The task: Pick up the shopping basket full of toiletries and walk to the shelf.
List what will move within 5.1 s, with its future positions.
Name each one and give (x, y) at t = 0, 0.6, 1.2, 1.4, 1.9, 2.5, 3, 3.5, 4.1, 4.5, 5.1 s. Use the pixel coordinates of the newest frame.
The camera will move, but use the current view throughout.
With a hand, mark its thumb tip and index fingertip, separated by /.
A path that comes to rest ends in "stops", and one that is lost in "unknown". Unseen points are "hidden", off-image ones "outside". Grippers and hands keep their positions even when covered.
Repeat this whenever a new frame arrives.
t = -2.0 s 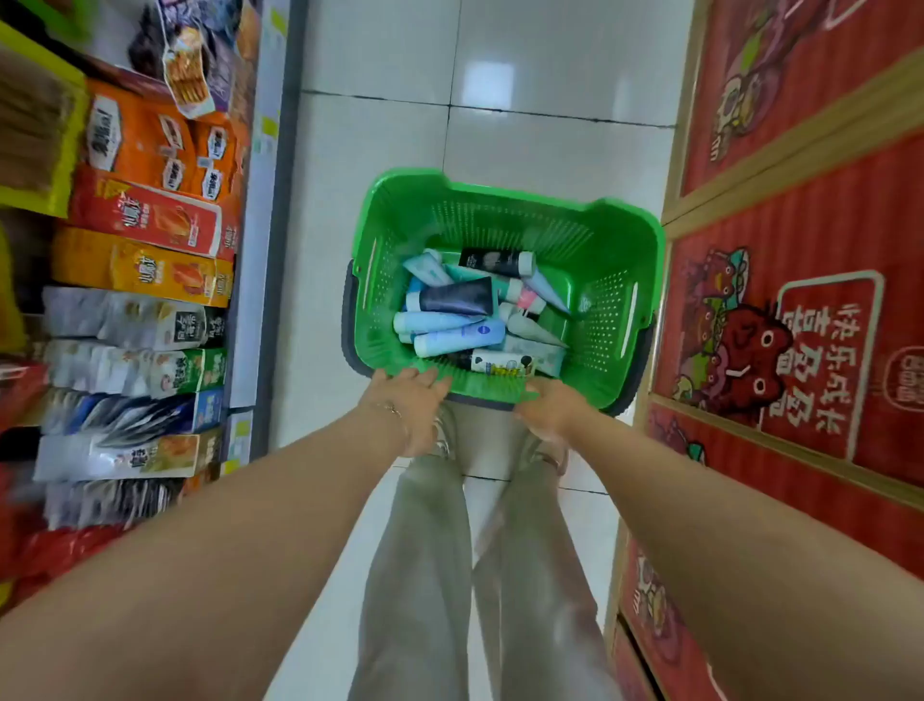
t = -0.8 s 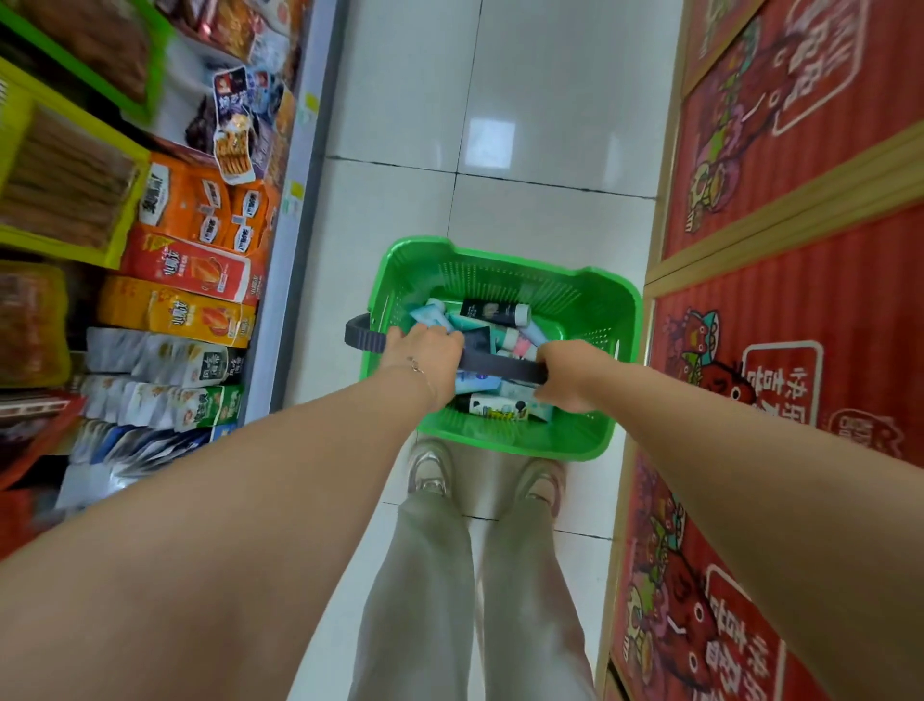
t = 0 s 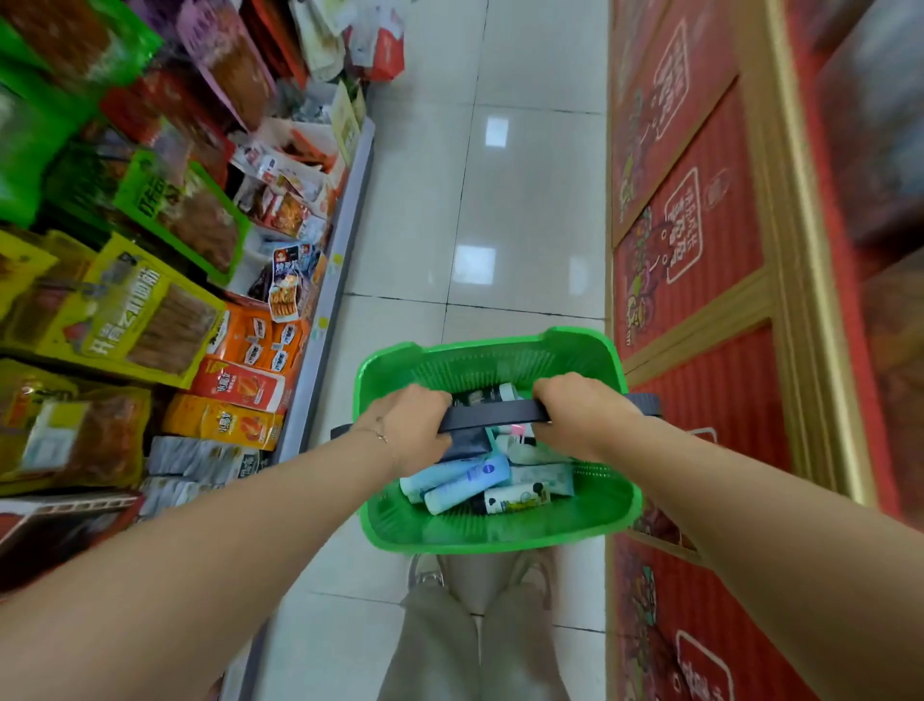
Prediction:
green plastic shopping basket: (495, 445) (490, 348) (460, 165) (488, 78) outside outside outside outside outside outside outside
black tube with white cap: (465, 444) (410, 353) (337, 198) (375, 109) outside outside outside outside outside outside outside
black tube with white cap: (487, 396) (473, 287) (444, 149) (476, 75) outside outside outside outside outside outside outside
left hand: (446, 427)/(438, 422) (406, 188)/(370, 175) outside outside outside outside outside outside outside outside outside
right hand: (538, 415)/(545, 412) (570, 170)/(587, 165) outside outside outside outside outside outside outside outside outside

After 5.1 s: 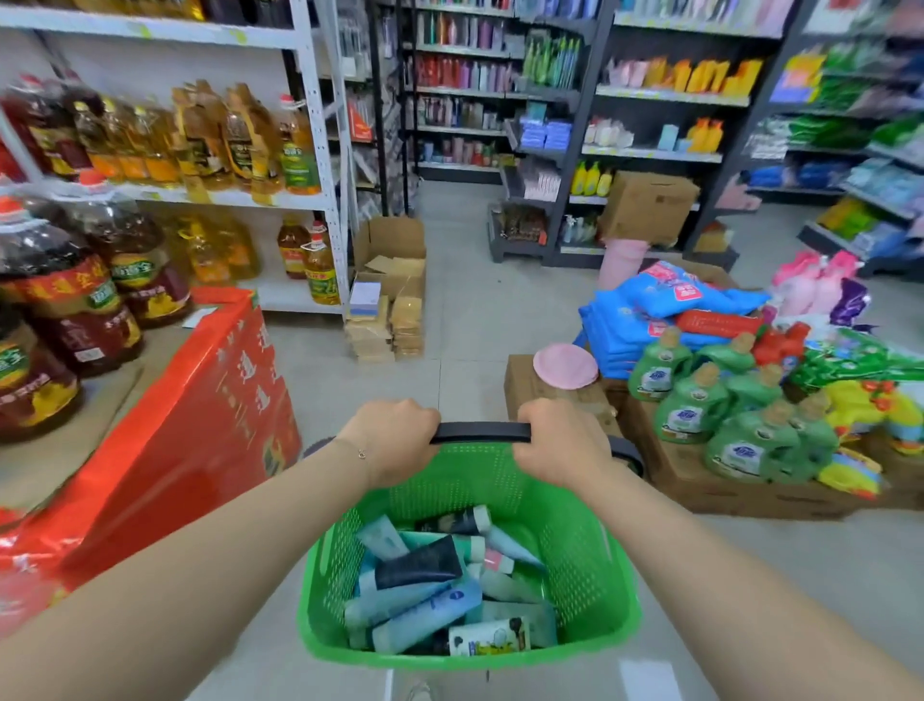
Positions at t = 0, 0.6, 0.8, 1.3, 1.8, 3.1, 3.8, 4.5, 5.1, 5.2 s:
green plastic shopping basket: (469, 552) (478, 374) (488, 342) (506, 296) (502, 253) (545, 181) (584, 161) (641, 135) (667, 119) (670, 120)
black tube with white cap: (414, 565) (448, 349) (463, 316) (486, 266) (481, 221) (531, 153) (569, 134) (626, 111) (653, 96) (656, 98)
black tube with white cap: (455, 522) (472, 321) (485, 290) (503, 245) (498, 206) (546, 145) (582, 129) (638, 107) (665, 93) (668, 95)
left hand: (436, 436)/(421, 427) (464, 285)/(454, 285) (475, 258)/(467, 259) (494, 227)/(485, 229) (497, 182)/(491, 185) (547, 132)/(543, 132) (595, 110)/(589, 109) (653, 82)/(646, 81) (681, 56)/(674, 59) (682, 58)/(676, 60)
right hand: (526, 444)/(532, 440) (520, 292)/(522, 292) (526, 266)/(528, 265) (536, 234)/(538, 234) (530, 190)/(532, 187) (569, 137)/(572, 133) (615, 113)/(616, 115) (675, 83)/(675, 81) (703, 59)/(703, 59) (703, 60)/(704, 61)

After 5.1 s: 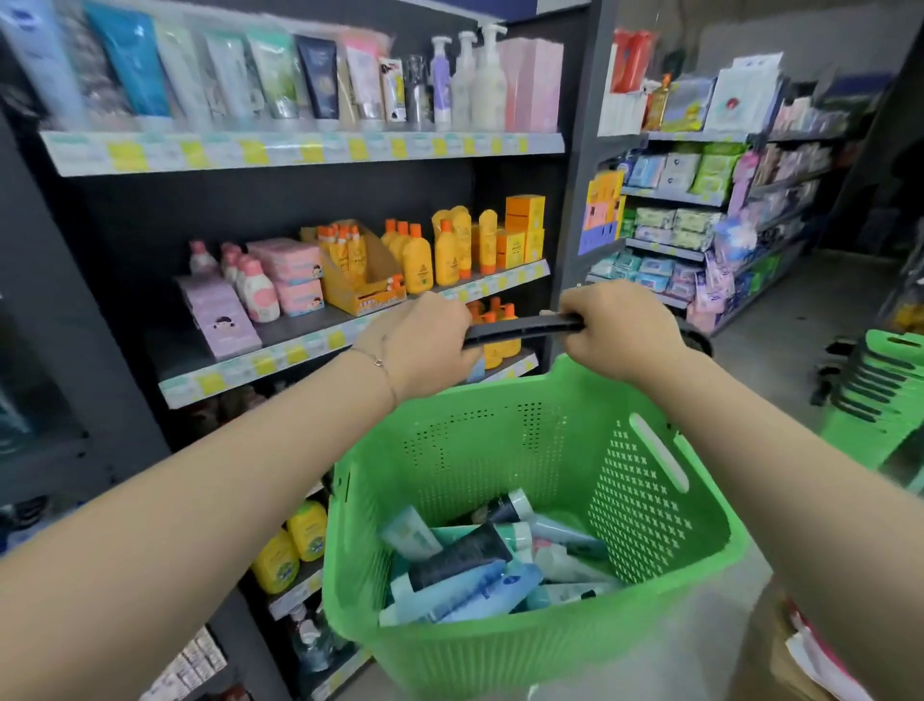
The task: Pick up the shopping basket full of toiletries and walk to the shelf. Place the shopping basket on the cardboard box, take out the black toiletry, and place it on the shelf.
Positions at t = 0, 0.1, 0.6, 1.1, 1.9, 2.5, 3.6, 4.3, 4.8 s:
green plastic shopping basket: (520, 532) (517, 508) (491, 440) (479, 435) (482, 436) (475, 427) stops
black tube with white cap: (455, 559) (457, 537) (459, 462) (449, 459) (459, 453) hidden (443, 470) stops
black tube with white cap: (497, 512) (493, 496) (470, 438) (453, 440) (458, 439) hidden (443, 452) stops
left hand: (475, 326)/(450, 341) (475, 319)/(451, 330) (454, 286)/(438, 292) (457, 310)/(436, 314) (517, 352)/(471, 367) (520, 407)/(500, 417) (466, 421)/(460, 427) (442, 416)/(433, 420) (437, 464)/(425, 459)
right hand: (569, 320)/(572, 324) (554, 310)/(562, 315) (503, 273)/(511, 277) (497, 299)/(500, 300) (520, 354)/(535, 343) (533, 400)/(551, 389) (517, 399)/(538, 398) (458, 393)/(470, 395) (460, 427)/(471, 430)

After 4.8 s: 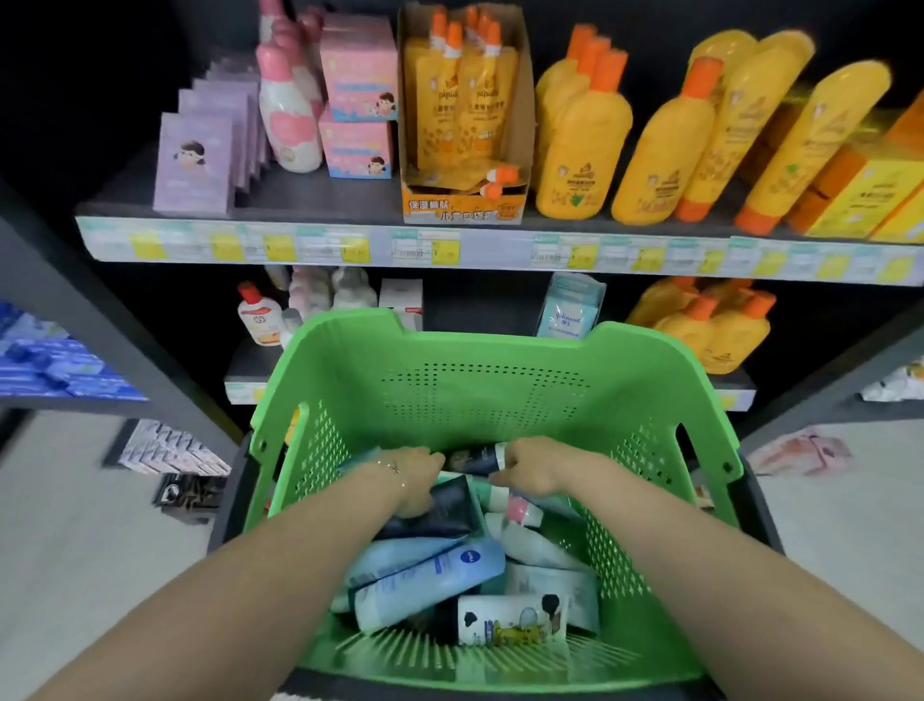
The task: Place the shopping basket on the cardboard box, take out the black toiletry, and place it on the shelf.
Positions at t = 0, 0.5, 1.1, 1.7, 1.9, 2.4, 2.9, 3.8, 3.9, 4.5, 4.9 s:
black tube with white cap: (430, 512) (450, 511) (462, 478) (441, 446) (436, 447) (427, 447) (428, 444) (440, 408) (441, 396) (475, 258) (494, 38)
black tube with white cap: (476, 460) (476, 460) (488, 460) (477, 465) (479, 465) (492, 470) (507, 494) (510, 415) (517, 399) (564, 234) (619, 46)
left hand: (431, 492)/(432, 466) (434, 526)/(449, 479) (468, 527)/(446, 461) (455, 480)/(458, 424) (455, 460)/(459, 416) (444, 433)/(437, 389) (443, 437)/(425, 391) (434, 412)/(437, 381) (439, 391)/(442, 363) (467, 233)/(456, 187) outside
right hand: (490, 472)/(511, 479) (495, 472)/(499, 480) (506, 466)/(517, 470) (488, 440)/(510, 455) (478, 450)/(503, 460) (506, 469)/(515, 475) (498, 477)/(507, 468) (517, 433)/(508, 389) (522, 414)/(513, 372) (578, 241)/(588, 169) (649, 24)/outside

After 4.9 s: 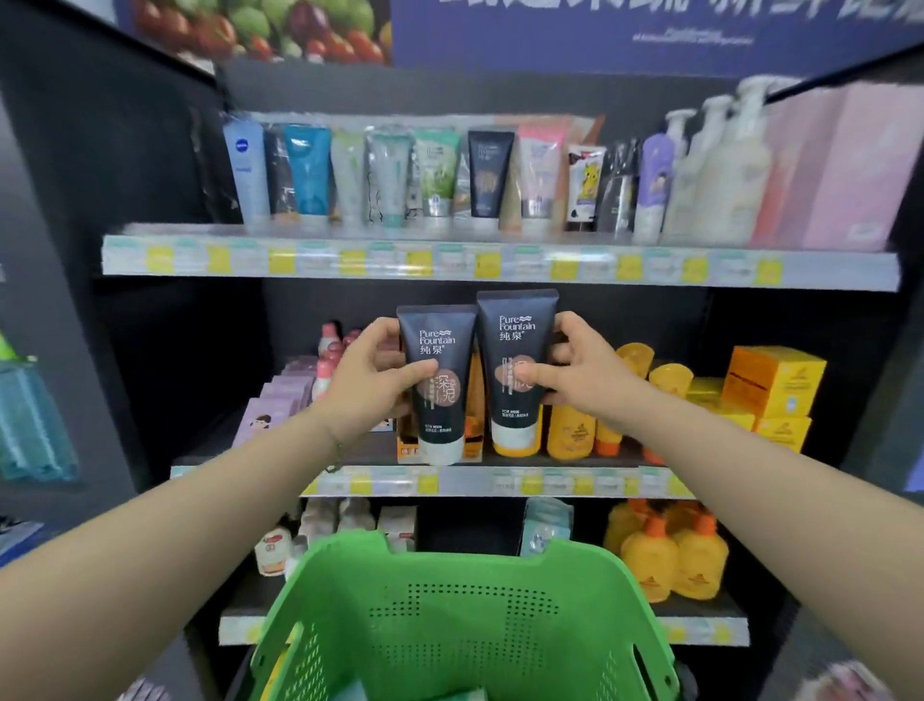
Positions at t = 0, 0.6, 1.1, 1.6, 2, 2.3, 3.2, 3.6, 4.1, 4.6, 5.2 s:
black tube with white cap: (437, 383) (452, 264) (456, 193) (458, 159) (444, 158) (439, 171) (442, 188) (443, 186) (450, 180) (492, 168) (503, 165)
black tube with white cap: (515, 369) (532, 254) (532, 177) (524, 128) (518, 147) (504, 166) (488, 175) (490, 181) (487, 172) (482, 181) (475, 192)
left hand: (434, 363)/(423, 340) (444, 216)/(432, 194) (446, 136)/(436, 113) (448, 102)/(438, 83) (432, 103)/(424, 86) (427, 119)/(421, 100) (430, 140)/(426, 127) (431, 137)/(427, 123) (443, 132)/(437, 113) (488, 120)/(475, 106) (484, 172)/(487, 104)
right hand: (517, 369)/(530, 336) (536, 247)/(554, 212) (535, 168)/(554, 137) (524, 118)/(549, 90) (519, 136)/(542, 111) (503, 157)/(523, 134) (488, 167)/(507, 149) (485, 175)/(502, 158) (494, 182)/(499, 174) (487, 155)/(509, 156) (493, 154)/(520, 148)

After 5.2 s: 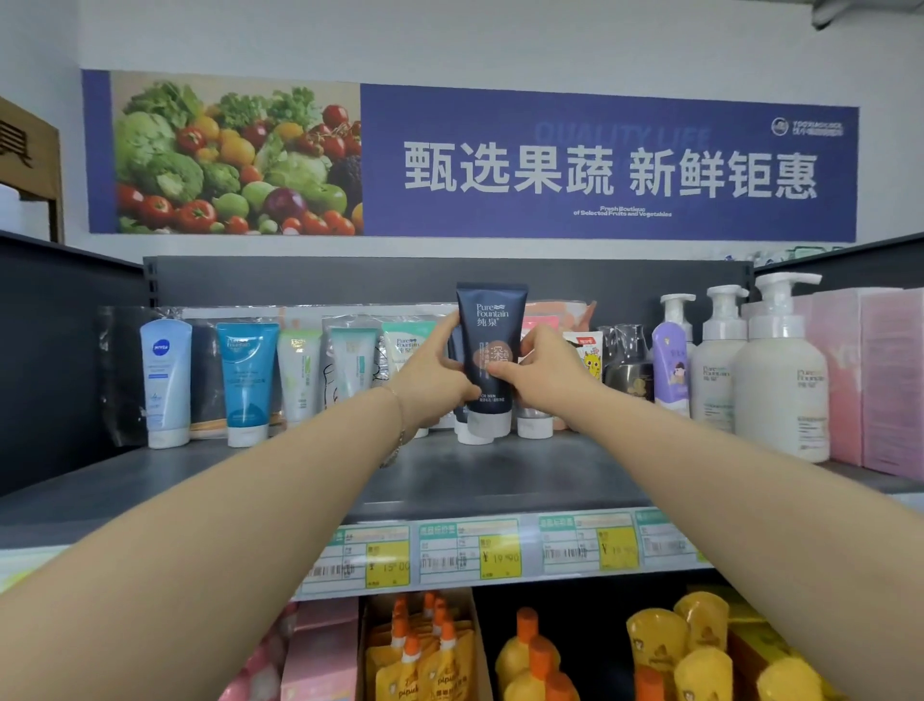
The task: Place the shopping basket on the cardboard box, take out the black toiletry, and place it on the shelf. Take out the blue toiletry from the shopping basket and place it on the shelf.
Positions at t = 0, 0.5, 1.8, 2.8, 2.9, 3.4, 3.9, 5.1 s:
black tube with white cap: (491, 358) (482, 373) (478, 382) (479, 373) (479, 373) (479, 373) (479, 373) hidden
left hand: (476, 388)/(474, 307) (472, 402)/(461, 349) (469, 401)/(472, 403) (423, 477)/(442, 451) (425, 513)/(440, 480) outside outside outside
right hand: (483, 358)/(517, 352) (481, 369)/(505, 364) (506, 390)/(514, 377) (477, 465)/(488, 425) (476, 508)/(486, 461) outside outside outside

